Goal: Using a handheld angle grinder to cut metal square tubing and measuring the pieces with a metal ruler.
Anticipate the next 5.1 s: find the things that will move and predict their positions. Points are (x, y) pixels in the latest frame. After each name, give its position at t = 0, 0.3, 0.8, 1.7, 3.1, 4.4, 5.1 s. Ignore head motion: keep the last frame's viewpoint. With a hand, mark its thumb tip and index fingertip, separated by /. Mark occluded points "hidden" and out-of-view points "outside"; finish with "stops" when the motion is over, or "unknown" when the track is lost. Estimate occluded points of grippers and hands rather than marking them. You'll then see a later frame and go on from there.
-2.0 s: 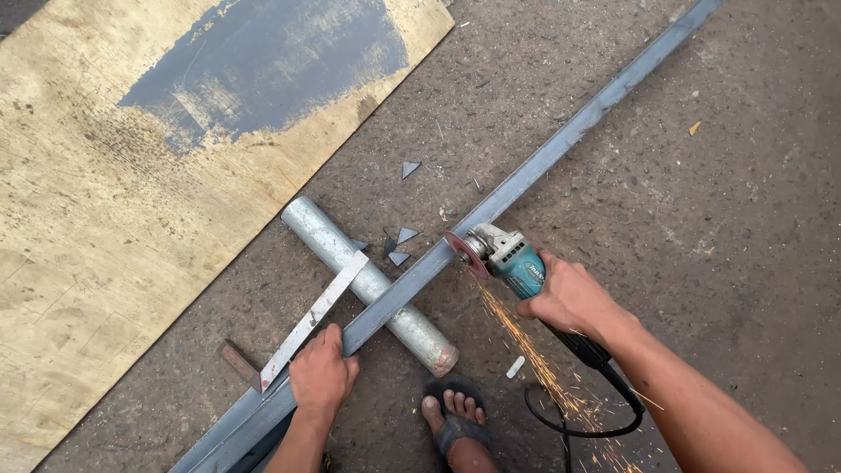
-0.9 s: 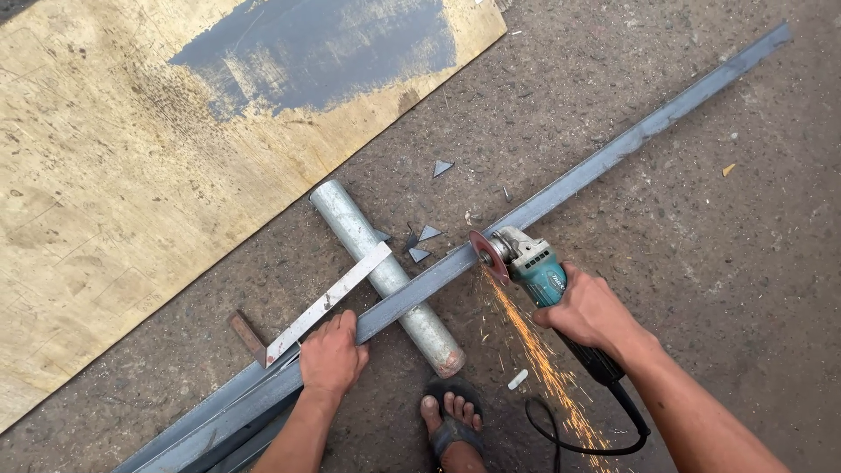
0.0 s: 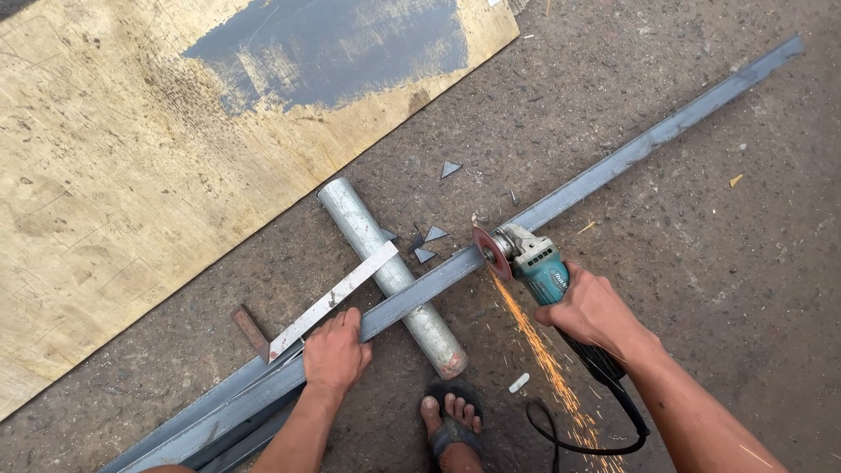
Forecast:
right hand: (543, 321)/(561, 268) (536, 316)/(566, 270) (538, 319)/(552, 281) (540, 333)/(557, 294) (552, 341)/(567, 310) (550, 324)/(580, 331) (568, 324)/(571, 328)

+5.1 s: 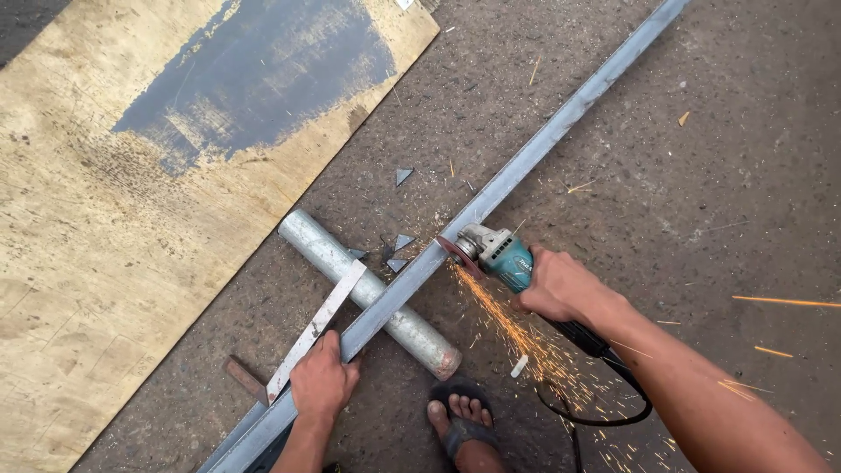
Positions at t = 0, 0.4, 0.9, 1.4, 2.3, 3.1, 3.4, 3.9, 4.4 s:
teal angle grinder: (513, 264) (505, 256) (525, 243) (524, 254) (519, 268) (514, 267) (505, 261) stops
left hand: (352, 361)/(333, 357) (352, 359)/(332, 357) (364, 351)/(334, 345) (397, 308)/(361, 300) (397, 326)/(377, 322) (397, 324)/(374, 321) (397, 320)/(373, 319) stops
right hand: (538, 305)/(544, 307) (508, 299)/(527, 241) (528, 282)/(534, 261) (525, 302)/(528, 272) (528, 322)/(526, 281) (522, 321)/(526, 281) (514, 309)/(520, 273) stops

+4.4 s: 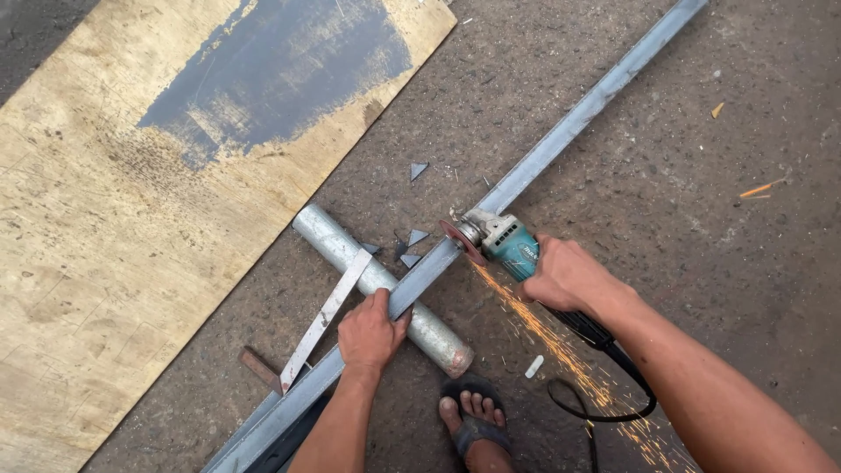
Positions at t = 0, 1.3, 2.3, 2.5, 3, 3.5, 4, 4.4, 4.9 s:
long steel angle bar: (422, 275) (421, 273) (418, 279) (417, 280) (418, 279) (419, 280) (419, 279) (417, 284) (321, 383)

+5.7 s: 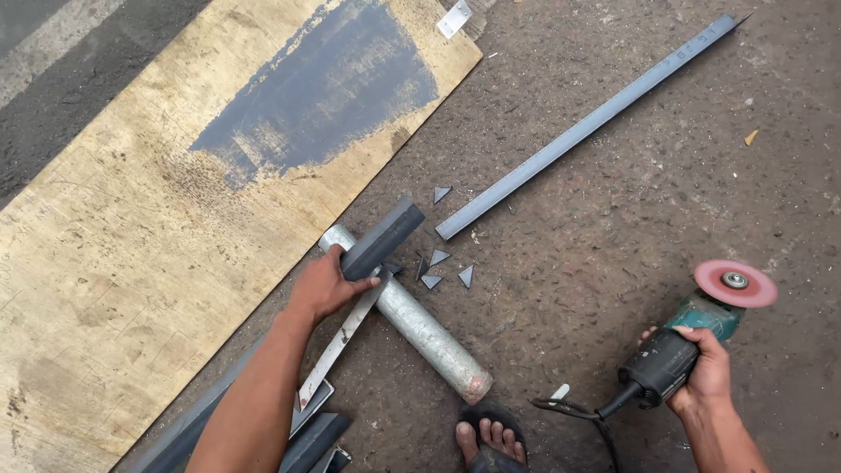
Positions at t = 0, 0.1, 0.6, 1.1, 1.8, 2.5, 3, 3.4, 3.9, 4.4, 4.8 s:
teal angle grinder: (692, 331) (692, 343) (670, 356) (676, 364) (701, 355) (699, 361) (694, 367) (697, 363) (689, 364) (695, 359) (697, 358)
long steel angle bar: (269, 342) (262, 331) (318, 313) (339, 293) (252, 378) (231, 402) (284, 356) (328, 346) stops
short steel angle bar: (587, 126) (587, 126) (587, 126) (587, 126) (587, 126) (587, 126) (587, 126) (627, 109) (623, 111) (455, 313) (330, 410)
left hand: (379, 282)/(346, 263) (367, 254)/(332, 251) (424, 291)/(405, 290) (641, 419)/(598, 391) (340, 328)/(318, 311) outside (299, 354)/(290, 327) (504, 209)/(491, 197) (515, 205)/(507, 201) (339, 423)/(324, 431) outside
right hand: (684, 331)/(666, 329) (683, 346)/(659, 341) (666, 359)/(637, 349) (656, 361)/(640, 349) (472, 420)/(491, 416) (674, 364)/(696, 377) (660, 372)/(714, 391) (662, 369)/(713, 389) (654, 369)/(704, 385) (660, 369)/(711, 389) (660, 367)/(717, 386)

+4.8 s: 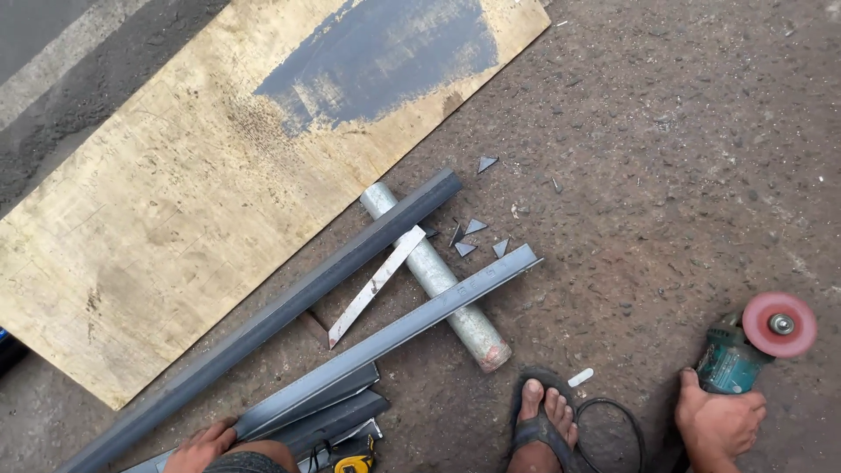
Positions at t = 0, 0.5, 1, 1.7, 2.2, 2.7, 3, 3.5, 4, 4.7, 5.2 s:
teal angle grinder: (729, 368) (709, 340) (659, 299) stops
short steel angle bar: (348, 361) (390, 340) (390, 340) (390, 340) (390, 340) (390, 340) (392, 330) (400, 320) (400, 320) (448, 292) (357, 326)
metal ruler with brown handle: (376, 284) (376, 284) (385, 281) (441, 247) (482, 242) (475, 285) (469, 270) (433, 165) (477, 340) (504, 342) (469, 345)
left hand: (261, 445)/(254, 435) (411, 369)/(399, 336) (345, 342)/(338, 322) (415, 305)/(408, 273) (418, 325)/(450, 276) (426, 330)/(425, 324) (425, 310)/(421, 303) (399, 241)/(397, 234) (474, 300)/(475, 281) (430, 322)/(476, 281) (443, 319)/(484, 261)
right hand: (687, 371)/(747, 399) (669, 349)/(723, 362) (621, 395)/(622, 354) (566, 395)/(566, 381) (575, 384)/(574, 367) (510, 320)/(513, 310) (473, 309)/(488, 310) (495, 307)/(503, 301) (506, 363)/(526, 373) (501, 326)/(490, 337) (472, 331)/(463, 341)

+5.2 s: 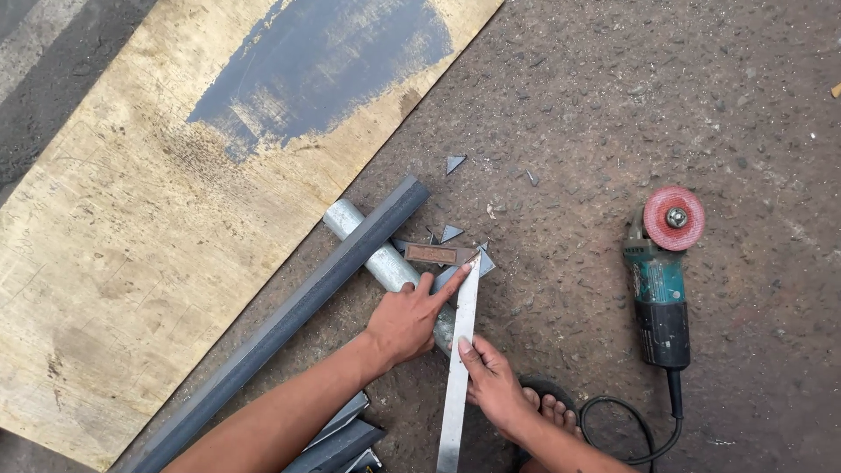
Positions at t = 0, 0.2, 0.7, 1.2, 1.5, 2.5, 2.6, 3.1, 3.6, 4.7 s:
right hand: (461, 342)/(453, 353) (459, 339)/(450, 351) (459, 340)/(451, 348) (461, 338)/(453, 349) (463, 315)/(470, 330) (468, 308)/(468, 319) (470, 306)/(470, 317) (472, 307)/(468, 310) (473, 306)/(467, 308) (475, 310)/(475, 305)

